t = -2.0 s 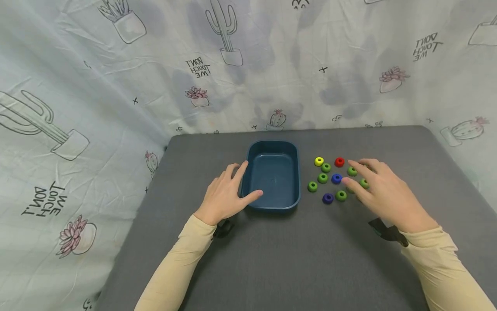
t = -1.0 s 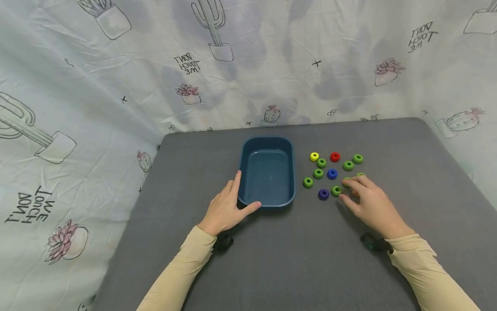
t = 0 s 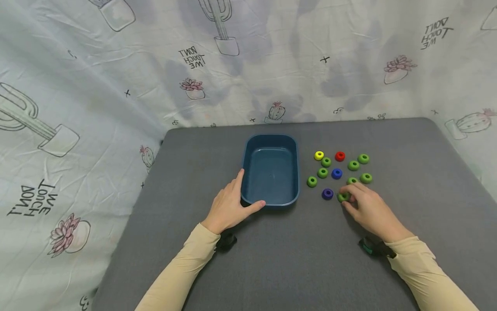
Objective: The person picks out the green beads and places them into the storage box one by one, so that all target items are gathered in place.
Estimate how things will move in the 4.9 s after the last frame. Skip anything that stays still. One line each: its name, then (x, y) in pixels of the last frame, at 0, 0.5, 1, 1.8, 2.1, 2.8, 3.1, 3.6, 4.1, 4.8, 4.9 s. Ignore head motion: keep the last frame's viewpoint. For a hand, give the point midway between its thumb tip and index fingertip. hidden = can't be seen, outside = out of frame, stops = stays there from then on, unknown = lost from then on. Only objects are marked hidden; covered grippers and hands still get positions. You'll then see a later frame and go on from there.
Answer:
green bead: (343, 197) (340, 194) (322, 178) (275, 155) (264, 152) (257, 157) stops
right hand: (341, 200) (337, 196) (320, 183) (271, 158) (260, 154) (254, 158) (253, 159) (253, 158) (258, 152) (287, 154) (291, 155)

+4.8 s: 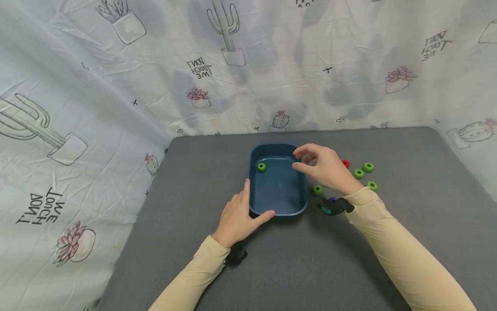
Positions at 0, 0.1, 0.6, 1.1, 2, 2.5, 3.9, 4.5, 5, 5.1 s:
green bead: (318, 190) (318, 190) (318, 190) (318, 190) (315, 189) (316, 189) (286, 159) (271, 157) (269, 162) (269, 164)
right hand: (292, 161) (297, 162) (309, 173) (313, 180) (312, 191) (313, 191) (282, 160) (267, 157) (265, 162) (265, 163)

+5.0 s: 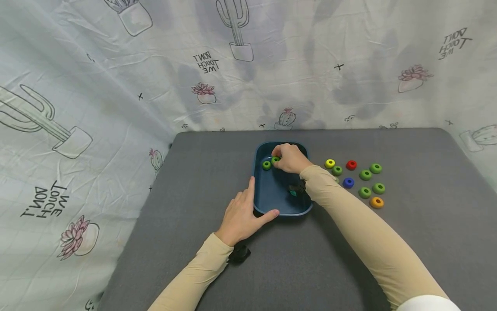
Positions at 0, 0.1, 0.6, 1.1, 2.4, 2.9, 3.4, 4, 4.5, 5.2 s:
right hand: (271, 160) (271, 162) (272, 163) (275, 161) (312, 158) (328, 166) (331, 178) (329, 182) (324, 188) (324, 185)

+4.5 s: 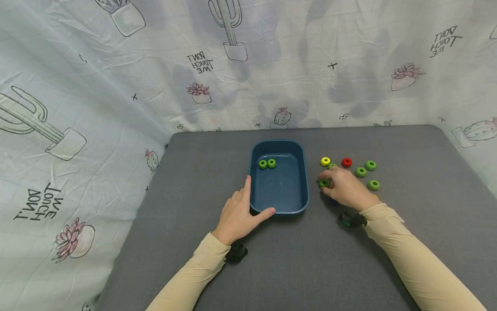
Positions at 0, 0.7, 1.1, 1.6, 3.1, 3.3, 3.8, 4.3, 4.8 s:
green bead: (324, 183) (322, 182) (318, 169) (292, 163) (261, 169) stops
right hand: (319, 186) (319, 184) (315, 172) (288, 167) (256, 171) (255, 171) (257, 170) (258, 168) (272, 156)

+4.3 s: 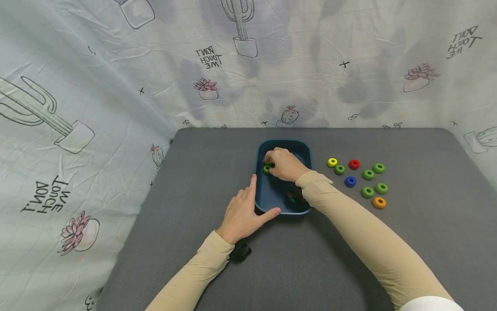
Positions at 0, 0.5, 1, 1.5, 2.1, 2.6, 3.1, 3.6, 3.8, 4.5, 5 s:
green bead: (339, 169) (339, 169) (339, 169) (339, 169) (339, 169) (340, 171) (336, 175) (333, 173) (333, 171) (322, 162) (305, 159)
right hand: (265, 166) (280, 155) (307, 153) (331, 154) (337, 166) (334, 174) (331, 178) (328, 175) (327, 174) (317, 166) (301, 161)

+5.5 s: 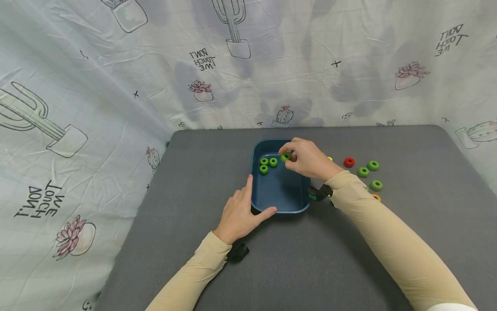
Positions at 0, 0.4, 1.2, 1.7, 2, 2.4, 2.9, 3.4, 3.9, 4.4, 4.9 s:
green bead: (286, 157) (276, 161) (272, 169) stops
right hand: (282, 159) (270, 163) (268, 169) (269, 166) (269, 166) (272, 163) (284, 163) (301, 165) (329, 165) (352, 166) (358, 178)

